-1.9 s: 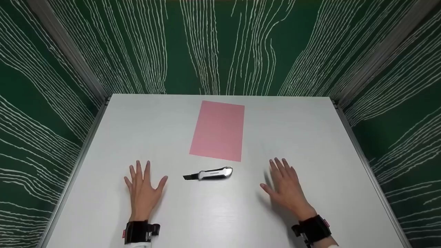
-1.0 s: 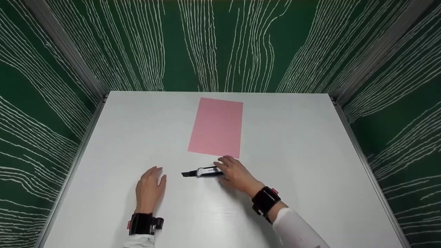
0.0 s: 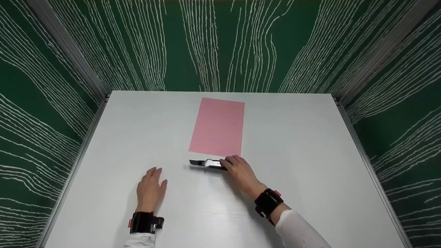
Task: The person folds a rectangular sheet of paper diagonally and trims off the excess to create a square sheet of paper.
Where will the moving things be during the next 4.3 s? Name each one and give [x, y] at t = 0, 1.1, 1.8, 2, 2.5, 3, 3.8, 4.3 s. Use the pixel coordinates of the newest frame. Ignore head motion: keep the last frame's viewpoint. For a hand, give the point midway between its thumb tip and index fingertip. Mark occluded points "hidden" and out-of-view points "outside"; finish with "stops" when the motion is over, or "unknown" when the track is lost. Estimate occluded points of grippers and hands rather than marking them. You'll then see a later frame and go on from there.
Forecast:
black and white utility knife: [214, 164] [282, 145] [283, 148] stops
pink sheet of paper: [219, 127] [219, 127] [219, 127] [219, 127] [219, 127] [221, 134] [222, 150] [221, 158]
left hand: [173, 172] [173, 172] [196, 165] [203, 160] [206, 161] [214, 170] [234, 178] [231, 177]
right hand: [234, 162] [296, 149] [298, 152] [297, 151] [280, 148] [253, 160] [248, 169] [251, 177]

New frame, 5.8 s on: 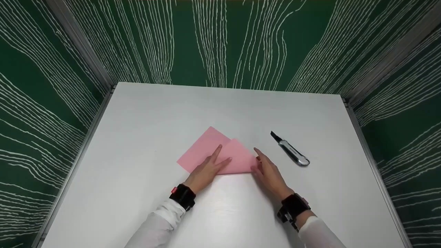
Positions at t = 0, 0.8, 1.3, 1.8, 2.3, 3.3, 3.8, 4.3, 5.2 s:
right hand: [262, 156] [248, 170] [246, 171] [245, 171] [245, 171] [243, 172] [238, 171] [244, 171] [262, 169]

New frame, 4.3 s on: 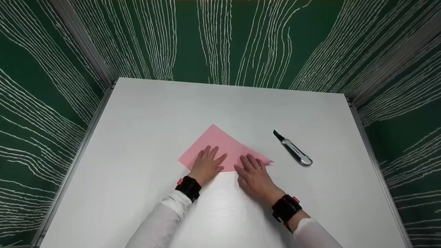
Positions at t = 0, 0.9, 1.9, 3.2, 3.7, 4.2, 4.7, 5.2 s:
right hand: [246, 170] [265, 168] [274, 170] [270, 171] [254, 172] [256, 170] stops

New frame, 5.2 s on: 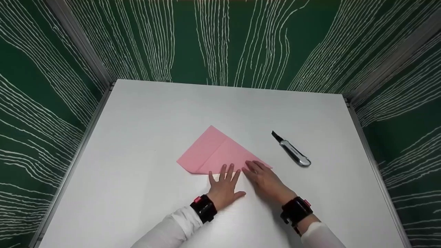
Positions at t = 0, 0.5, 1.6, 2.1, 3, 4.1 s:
pink sheet of paper: [220, 154] [220, 154] [221, 155] [221, 155] [224, 151] [243, 150]
left hand: [250, 180] [241, 176] [226, 171] [211, 158] [209, 153] [221, 141]
right hand: [258, 172] [257, 173] [278, 173] [279, 173] [278, 172] [267, 137]

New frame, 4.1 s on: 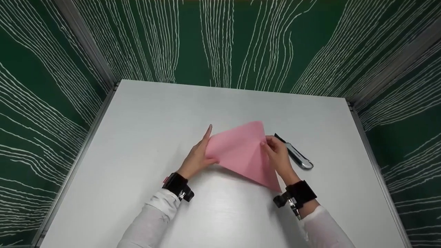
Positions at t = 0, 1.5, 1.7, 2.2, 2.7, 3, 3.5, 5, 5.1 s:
pink sheet of paper: [245, 152] [247, 157] [247, 156] [248, 161] [247, 163] [244, 162] [246, 163] stops
left hand: [223, 142] [222, 142] [223, 142] [232, 148] [229, 145] [224, 146] [219, 149] [223, 156] [225, 158]
right hand: [270, 140] [275, 143] [275, 144] [275, 144] [275, 145] [277, 146] [276, 144] [274, 140] [273, 141]

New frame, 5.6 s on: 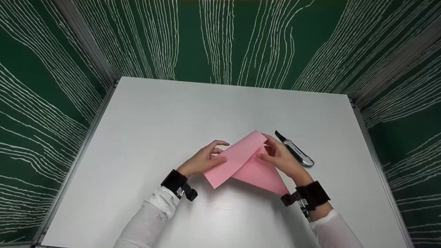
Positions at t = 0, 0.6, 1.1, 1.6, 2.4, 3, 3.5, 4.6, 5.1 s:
pink sheet of paper: [247, 163] [247, 165] [245, 171] [245, 172] [244, 173] [244, 172] [245, 170] [246, 165] [247, 161]
left hand: [238, 152] [249, 147] [251, 158] [250, 162] [248, 158] [249, 160] [247, 158] [243, 154] [235, 150]
right hand: [266, 142] [265, 143] [261, 144] [259, 144] [256, 147] [255, 144] [257, 143] [266, 140] [269, 139]

